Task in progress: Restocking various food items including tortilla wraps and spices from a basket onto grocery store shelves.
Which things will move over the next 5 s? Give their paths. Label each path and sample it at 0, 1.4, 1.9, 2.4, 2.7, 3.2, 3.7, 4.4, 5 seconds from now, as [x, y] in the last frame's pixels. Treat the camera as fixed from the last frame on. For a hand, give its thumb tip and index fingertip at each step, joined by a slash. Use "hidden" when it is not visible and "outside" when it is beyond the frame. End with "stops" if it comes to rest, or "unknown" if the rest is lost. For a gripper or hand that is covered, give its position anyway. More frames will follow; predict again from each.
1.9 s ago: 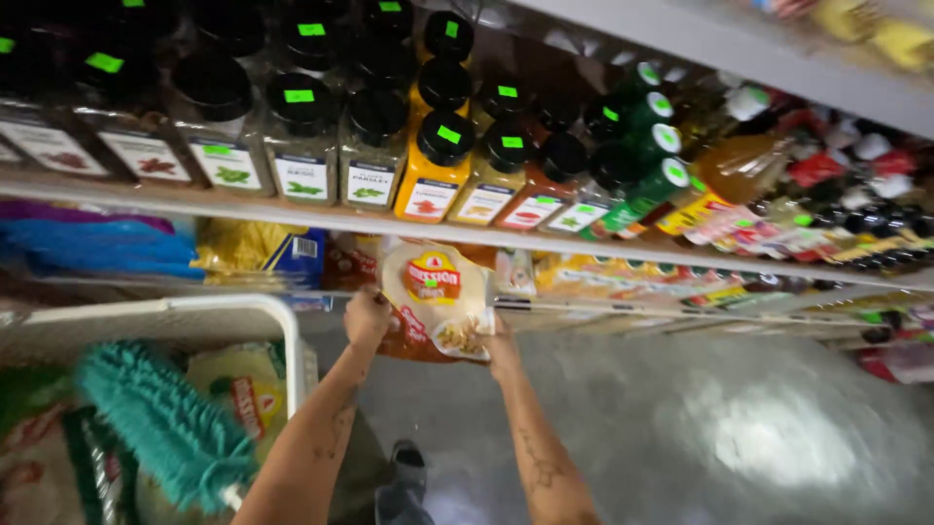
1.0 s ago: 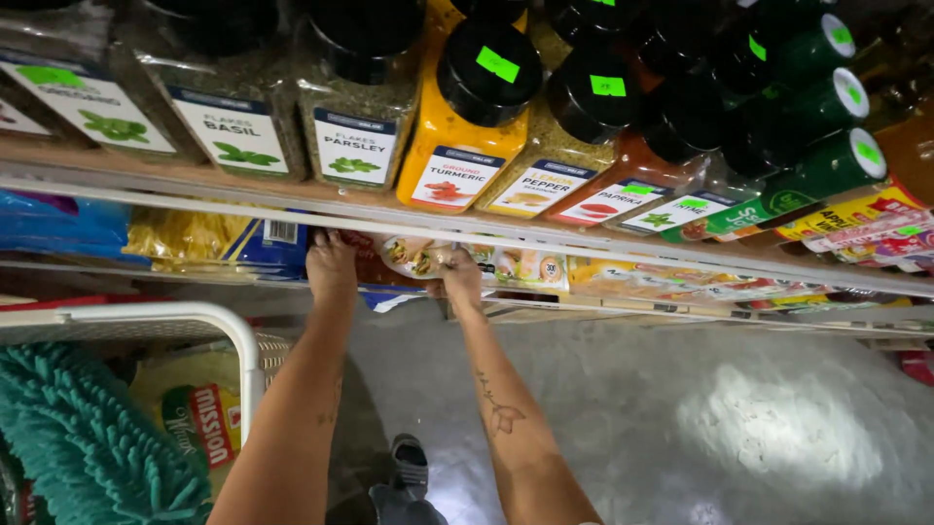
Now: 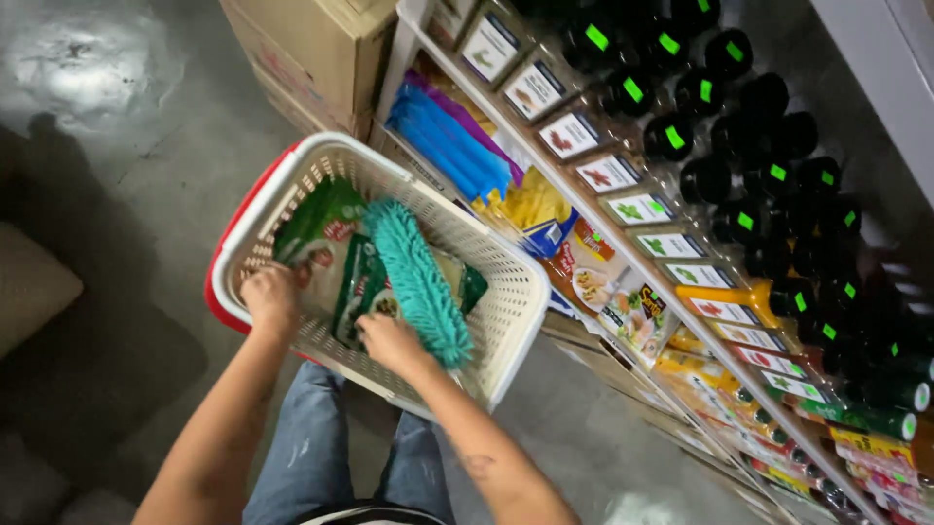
green Mission wraps pack: [314, 248] [404, 306] [468, 320] [455, 332] [499, 345] [527, 345] [576, 358] [652, 439] [641, 343]
left hand: [282, 281]/[276, 277] [352, 290]/[378, 284] [440, 348]/[445, 336] [435, 336]/[432, 331] [475, 338]/[481, 327] [491, 322]/[486, 326] [532, 367]/[534, 352] [610, 430]/[624, 404] [600, 332]/[602, 323]
right hand: [361, 338]/[361, 328] [490, 425]/[464, 411] [518, 365]/[520, 347] [523, 380]/[521, 361] [546, 393]/[546, 378] [571, 399]/[567, 392] [585, 406]/[582, 387] outside/[659, 478] [642, 393]/[662, 369]

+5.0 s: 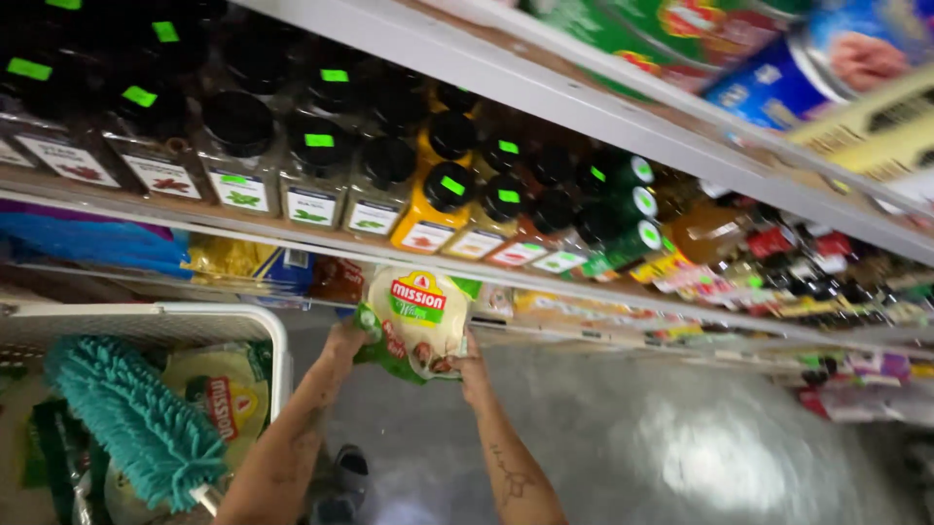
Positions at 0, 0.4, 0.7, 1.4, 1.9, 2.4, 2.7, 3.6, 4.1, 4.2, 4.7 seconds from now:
green Mission wraps pack: [417, 314] [389, 304] [381, 293] [360, 265] stops
green Mission wraps pack: [17, 437] [17, 437] [17, 437] [17, 437] [17, 437] outside outside outside [93, 363] [142, 330] outside
teal microfiber duster: [139, 420] [139, 420] [139, 420] [139, 420] [50, 462] [55, 452] [73, 442] [195, 464] [206, 384] [67, 450] [99, 390]
left hand: [377, 332]/[378, 321] [343, 301]/[337, 298] [326, 301]/[324, 302] [367, 306]/[366, 295] [0, 520]/outside outside outside outside [27, 464]/[30, 437] [28, 470]/[28, 449] outside
right hand: [443, 359]/[453, 321] [429, 315]/[430, 291] [427, 303]/[424, 290] [413, 323]/[419, 307] outside/[147, 480] [150, 519]/[140, 456] [145, 517]/[158, 450] outside/[247, 491] outside/[282, 499] outside/[247, 488] [212, 490]/[212, 435]

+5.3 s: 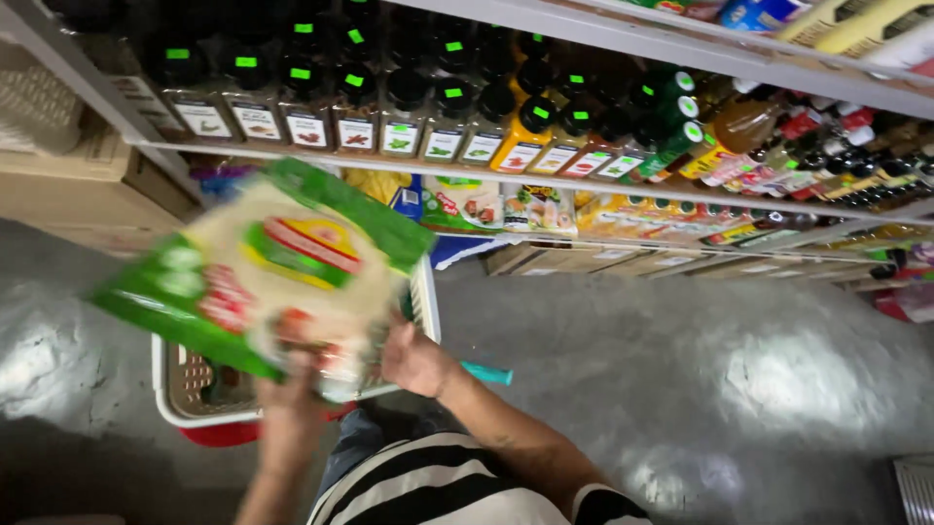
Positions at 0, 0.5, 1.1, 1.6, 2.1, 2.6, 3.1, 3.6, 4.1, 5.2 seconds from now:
green Mission wraps pack: [277, 277] [406, 293] [507, 298] [524, 268] [491, 223] [476, 218] [472, 217] [466, 221] [460, 205] [460, 205]
left hand: [303, 354]/[298, 329] [351, 324]/[368, 324] [476, 296]/[476, 299] [510, 282]/[511, 268] [470, 227]/[463, 217] [442, 213]/[438, 215] [435, 208]/[432, 211] [430, 219]/[427, 224] [365, 262]/[373, 272] [229, 377]/[227, 376]
right hand: [388, 346]/[355, 318] [465, 309]/[458, 290] [560, 316]/[555, 312] [567, 309]/[567, 292] [530, 235]/[533, 218] [512, 218]/[509, 204] [505, 212]/[507, 200] [501, 215]/[510, 206] [432, 267]/[428, 269] [262, 375]/[256, 371]

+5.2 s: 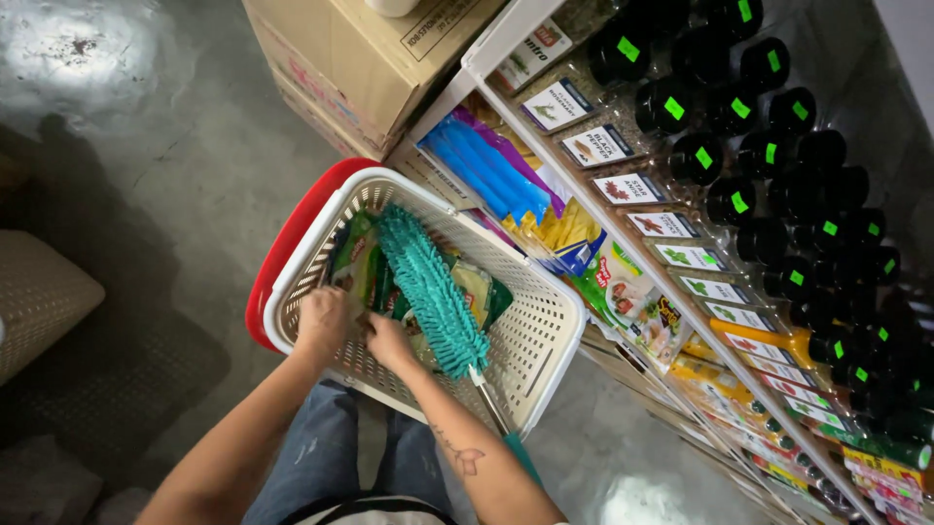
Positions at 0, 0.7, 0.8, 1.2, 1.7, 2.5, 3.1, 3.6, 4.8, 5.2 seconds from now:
green Mission wraps pack: [355, 262] [437, 319] [457, 349] [466, 412] [572, 410] [656, 495] [662, 459] [643, 332] [613, 294] [602, 275]
left hand: [338, 312]/[336, 307] [425, 402]/[416, 403] [403, 431]/[389, 439] [477, 409]/[469, 430] [581, 426]/[593, 427] [645, 516]/[644, 493] [618, 453]/[629, 435] [619, 324]/[617, 309] [582, 273]/[577, 269] [612, 300]/[611, 310]
right hand: [366, 329]/[361, 318] [447, 349]/[455, 345] [485, 376]/[490, 370] outside/[530, 523] [612, 452]/[608, 432] outside/[669, 523] outside/[660, 514] [665, 374]/[670, 360] [639, 317]/[640, 318] [650, 336]/[659, 332]

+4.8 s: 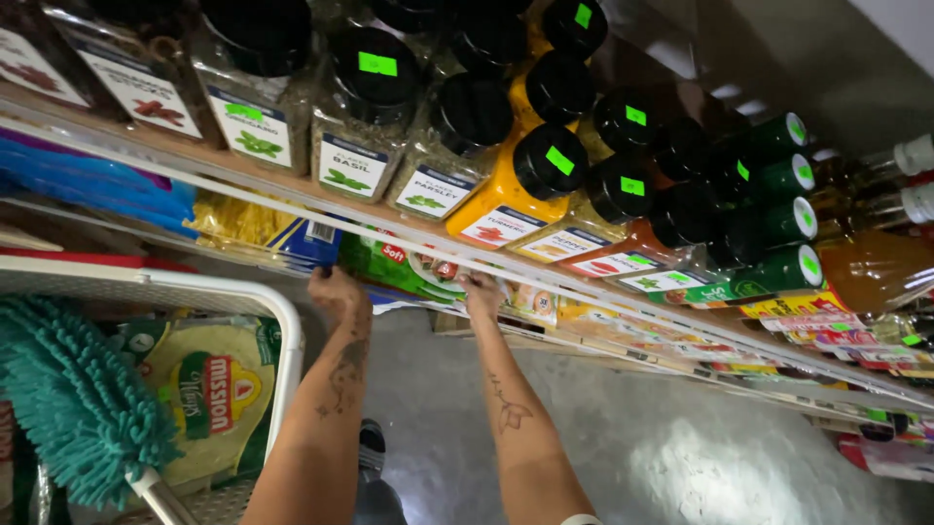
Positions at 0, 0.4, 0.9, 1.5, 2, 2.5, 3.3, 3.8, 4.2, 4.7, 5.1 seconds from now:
green Mission wraps pack: [409, 268] [375, 254] stops
blue Mission wraps pack: outside outside outside outside outside outside outside outside outside [138, 513] [267, 492]
dark green Mission wraps pack: [204, 397] [204, 397] [204, 397] [206, 400] [196, 402] [138, 385] stops
teal microfiber duster: [73, 401] [73, 401] [73, 401] [83, 394] [131, 411] [145, 411] [75, 432] outside [22, 391] stops
left hand: [332, 266]/[327, 265] [382, 279]/[390, 292] outside [57, 457]/[58, 458] [125, 465]/[133, 449] outside outside outside outside outside/[54, 524] outside/[157, 515]
right hand: [460, 277]/[465, 277] [457, 297]/[469, 286] [129, 501]/[118, 461] [48, 498]/[79, 425] outside/[107, 456] [86, 524]/[127, 455] outside/[104, 499] outside/[14, 496] outside [226, 501]/[247, 446] [352, 491]/[368, 456]

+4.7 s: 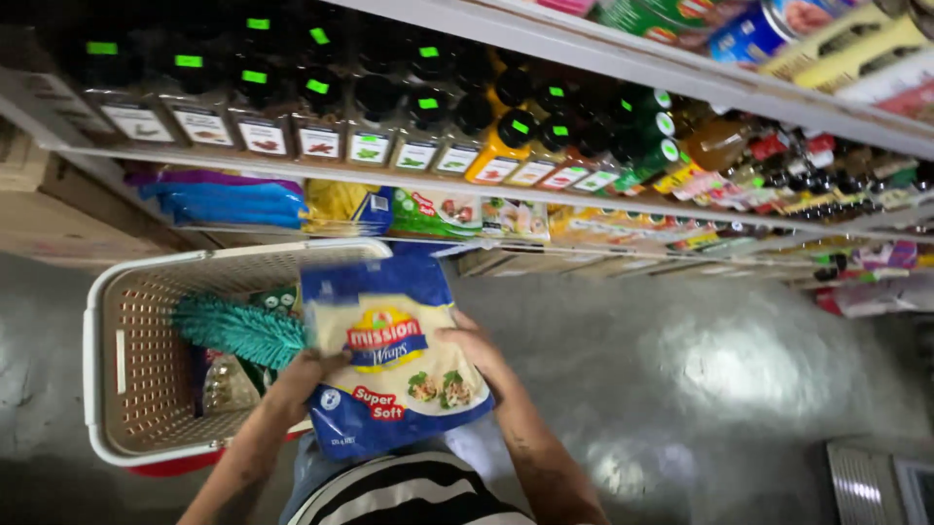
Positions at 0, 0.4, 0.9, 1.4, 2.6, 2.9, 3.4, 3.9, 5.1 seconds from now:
blue Mission wraps pack: [388, 350] [449, 335] [491, 292] [499, 259] [445, 219] [409, 217] stops
blue Mission wraps pack: [226, 382] [226, 382] [226, 382] [226, 382] hidden hidden [220, 372] [258, 379] [356, 316]
left hand: [340, 351]/[357, 352] [403, 340]/[405, 341] [458, 329]/[457, 314] [463, 289]/[458, 274] [403, 198]/[402, 201] [413, 236]/[405, 246] [236, 368]/[227, 370] [232, 383]/[230, 387] [379, 390]/[385, 370]
right hand: [437, 330]/[433, 307] [497, 326]/[496, 312] [547, 342]/[541, 305] [535, 303]/[533, 288] [481, 218]/[485, 209] [466, 259]/[467, 249] [291, 380]/[274, 372] [290, 398]/[290, 399] [416, 295]/[385, 304]

